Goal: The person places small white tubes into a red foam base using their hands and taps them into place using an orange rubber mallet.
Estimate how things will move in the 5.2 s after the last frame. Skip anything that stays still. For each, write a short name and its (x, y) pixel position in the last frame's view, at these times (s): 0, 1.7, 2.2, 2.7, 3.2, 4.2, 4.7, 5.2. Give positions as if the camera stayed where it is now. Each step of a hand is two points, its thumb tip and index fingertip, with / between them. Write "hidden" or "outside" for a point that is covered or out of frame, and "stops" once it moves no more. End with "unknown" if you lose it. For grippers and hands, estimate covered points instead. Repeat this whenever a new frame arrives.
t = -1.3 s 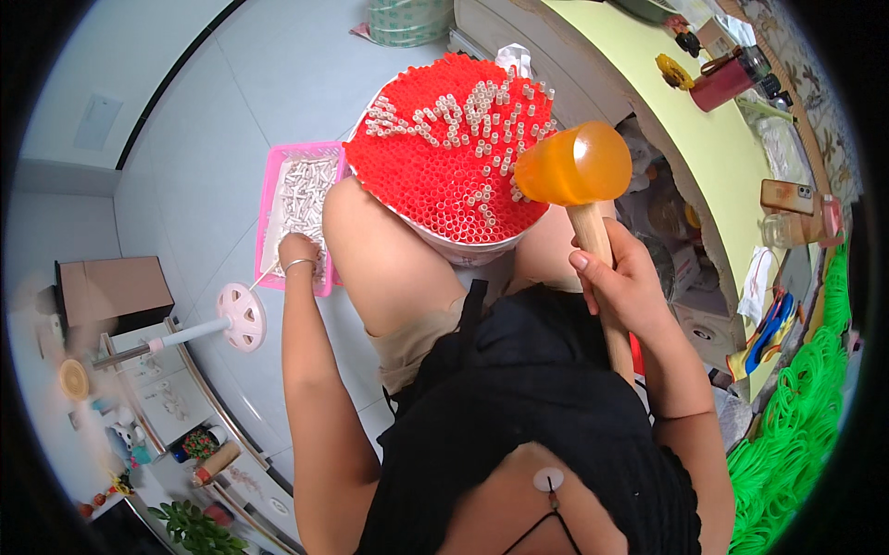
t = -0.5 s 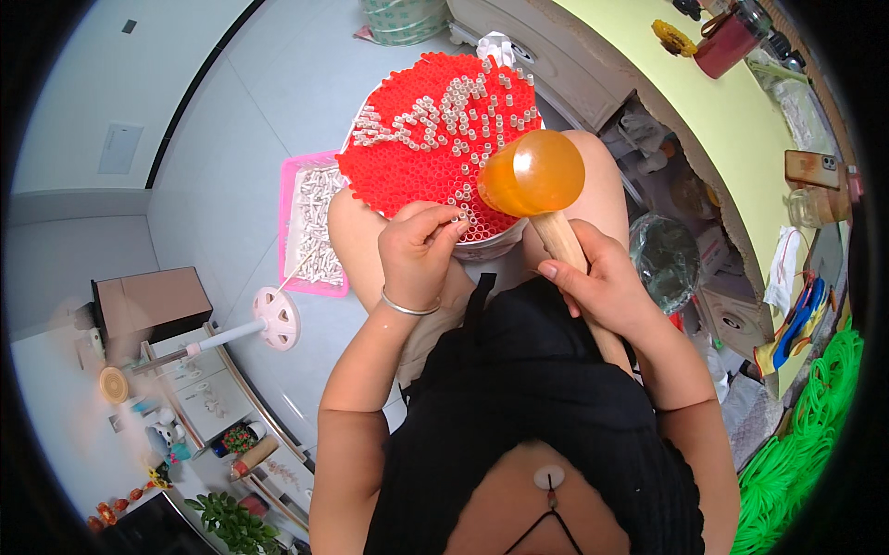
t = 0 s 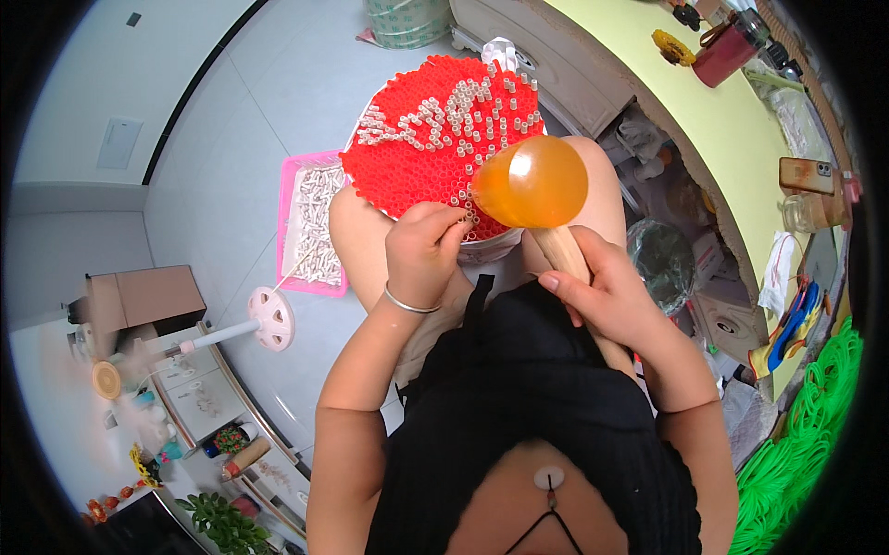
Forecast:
orange rubber mallet with wooden handle: (543, 215) (536, 186) (513, 171) (519, 141) (511, 167) (531, 170) (522, 174) (460, 179)
small white tube: hidden hidden hidden hidden (320, 205) (421, 150) (440, 173) hidden
right hand: (543, 281)/(547, 259) (532, 247)/(537, 235) (511, 239)/(520, 220) (510, 214)/(524, 204) (510, 230)/(515, 219) (531, 229)/(531, 223) (522, 233)/(525, 223) (471, 225)/(495, 206)

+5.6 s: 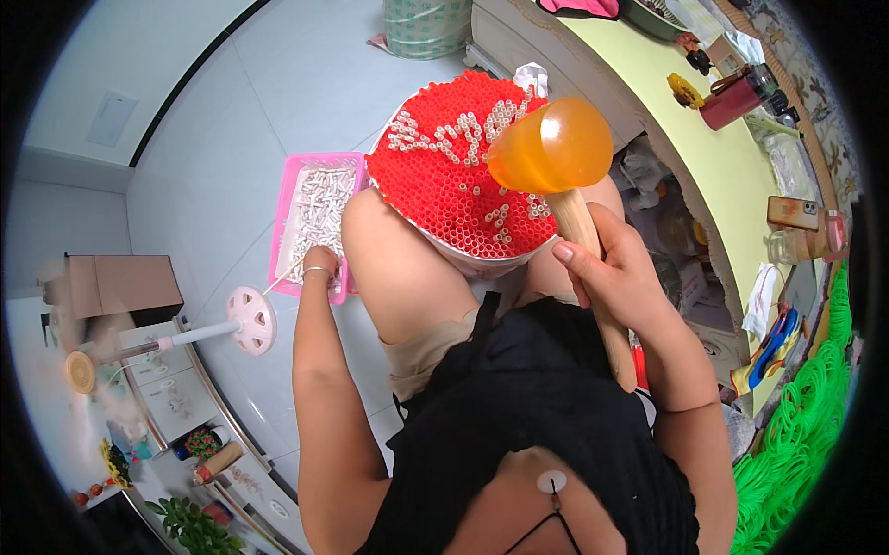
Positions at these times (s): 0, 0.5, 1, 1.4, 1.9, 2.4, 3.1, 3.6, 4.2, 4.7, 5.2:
orange rubber mallet with wooden handle: (560, 183) (549, 193) (557, 189) (548, 194) (505, 186) (563, 187) (567, 199) (551, 226) (556, 198) (552, 206) (542, 207)
small white tube: hidden hidden hidden hidden hidden (298, 242) (465, 201) hidden hidden hidden hidden
left hand: (334, 260)/(336, 264) (313, 237)/(310, 236) (457, 193)/(456, 185) (460, 195)/(460, 176) (333, 250)/(330, 253) (308, 242)/(300, 234) (461, 202)/(458, 193) (359, 183)/(353, 175) (328, 257)/(331, 260) (314, 248)/(315, 247) (429, 199)/(428, 192)
right hand: (553, 245)/(555, 233) (549, 251)/(548, 242) (556, 245)/(551, 231) (549, 247)/(546, 235) (512, 247)/(530, 230) (556, 245)/(555, 230) (560, 253)/(556, 239) (537, 273)/(542, 243) (550, 256)/(552, 243) (549, 262)/(549, 246) (539, 262)/(537, 244)

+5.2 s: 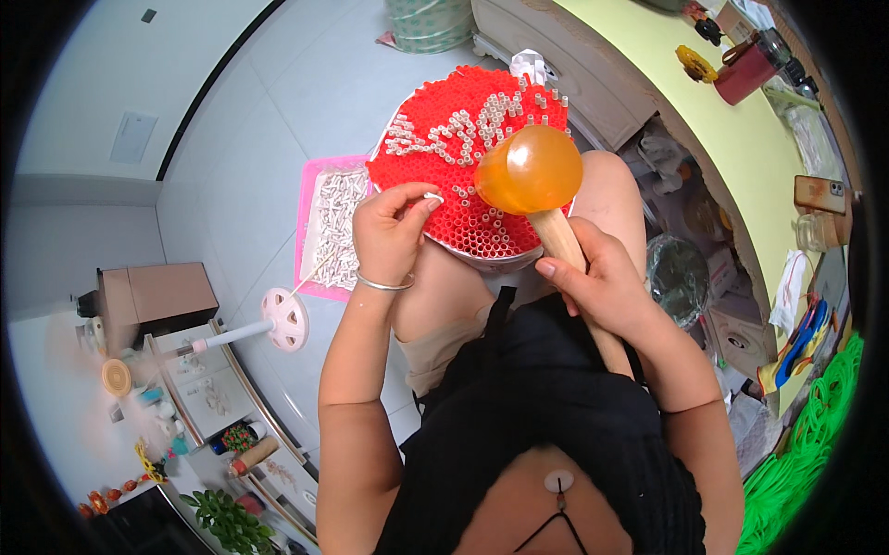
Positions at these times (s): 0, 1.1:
orange rubber mallet with wooden handle: (542, 205) (517, 192)
left hand: (433, 201)/(432, 194) (362, 253)/(365, 257)
right hand: (538, 264)/(540, 244) (507, 256)/(522, 235)

